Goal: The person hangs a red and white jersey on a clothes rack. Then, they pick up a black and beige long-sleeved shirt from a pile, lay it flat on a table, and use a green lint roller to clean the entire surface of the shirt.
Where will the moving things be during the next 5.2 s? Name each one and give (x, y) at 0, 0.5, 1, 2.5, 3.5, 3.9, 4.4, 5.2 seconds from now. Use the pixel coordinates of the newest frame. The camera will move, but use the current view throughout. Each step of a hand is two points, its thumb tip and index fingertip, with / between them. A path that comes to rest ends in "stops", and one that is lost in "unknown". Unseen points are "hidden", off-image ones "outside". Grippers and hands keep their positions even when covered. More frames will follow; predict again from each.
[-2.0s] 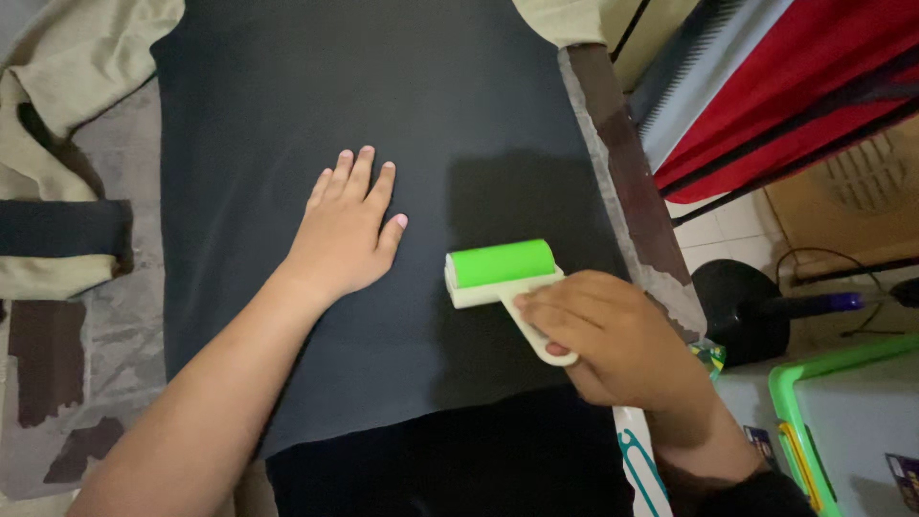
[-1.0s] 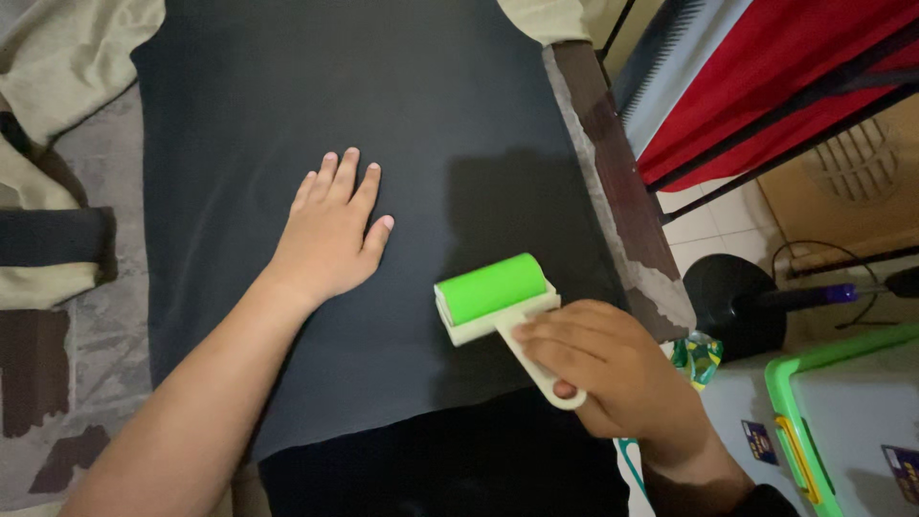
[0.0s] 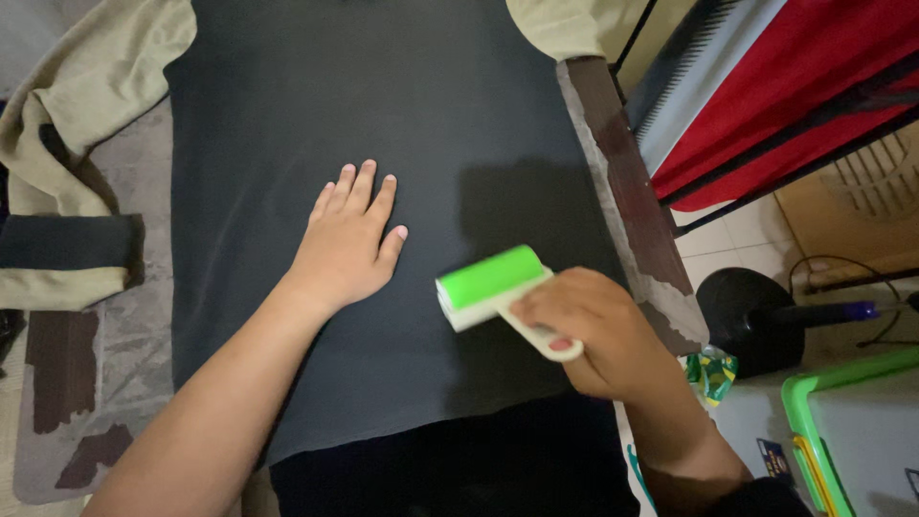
green and white lint roller: (495, 289) (479, 252) (481, 269) (430, 106) (399, 43) (383, 70) (372, 119) (371, 159)
left hand: (400, 229)/(388, 178) (400, 230)/(388, 176) (399, 227)/(386, 174) (401, 226)/(373, 167) (369, 206)/(317, 153) (284, 167)/(259, 138) (261, 171)/(246, 127) (316, 204)/(297, 145)
right hand: (544, 330)/(523, 315) (522, 299)/(511, 280) (517, 296)/(505, 283) (458, 104)/(446, 100) (405, 62)/(397, 48) (394, 84)/(389, 74) (384, 144)/(382, 137) (402, 183)/(377, 172)

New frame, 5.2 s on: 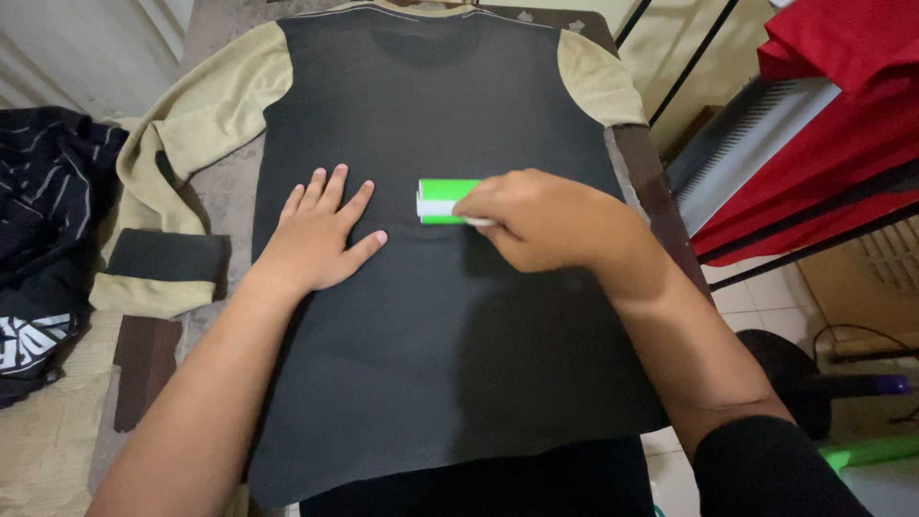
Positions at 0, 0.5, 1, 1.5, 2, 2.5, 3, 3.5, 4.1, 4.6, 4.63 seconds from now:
green and white lint roller: (451, 204) (456, 255) (463, 323) (472, 368) (468, 341) (475, 348) (485, 374) (474, 342) (480, 342) (442, 295) (441, 294)
left hand: (380, 236)/(368, 181) (392, 249)/(390, 193) (387, 246)/(396, 198) (390, 245)/(397, 197) (391, 245)/(399, 197) (392, 245)/(399, 197) (393, 245)/(400, 198) (395, 245)/(402, 198) (392, 238)/(388, 189) (357, 211)/(349, 168) (357, 212)/(349, 168)
right hand: (476, 227)/(454, 215) (491, 289)/(462, 282) (511, 400)/(461, 367) (516, 466)/(471, 428) (520, 444)/(473, 409) (509, 422)/(481, 401) (523, 431)/(499, 420) (522, 417)/(498, 395) (543, 368)/(511, 361) (471, 344)/(446, 331) (469, 338)/(446, 327)

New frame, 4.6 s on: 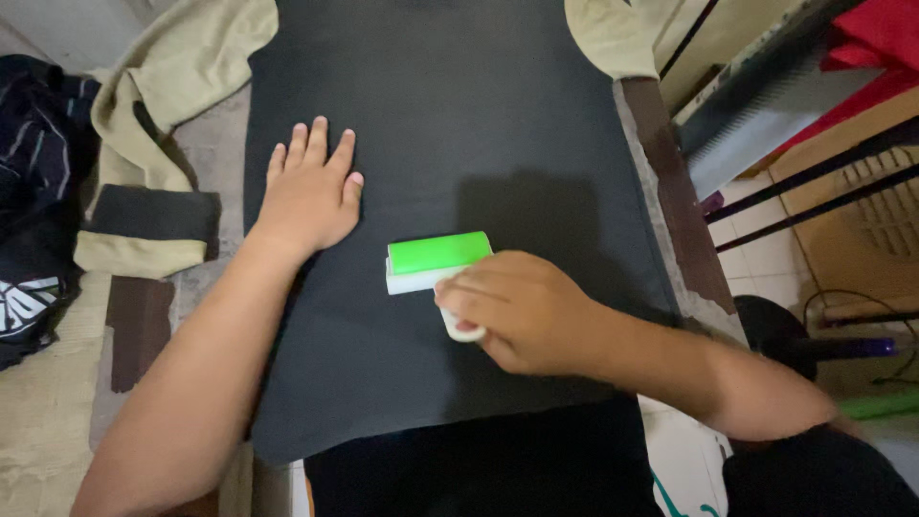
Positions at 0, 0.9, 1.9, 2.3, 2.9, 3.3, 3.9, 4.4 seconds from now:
green and white lint roller: (441, 267) (416, 120) (417, 9) outside outside outside outside outside
left hand: (354, 178)/(347, 131) (380, 194)/(350, 135) (385, 199)/(352, 135) (382, 206)/(348, 139) (375, 207)/(360, 145) stops
right hand: (469, 312)/(445, 301) (439, 132)/(430, 123) (427, 29)/(423, 18) outside outside (422, 24)/outside (418, 4)/outside outside

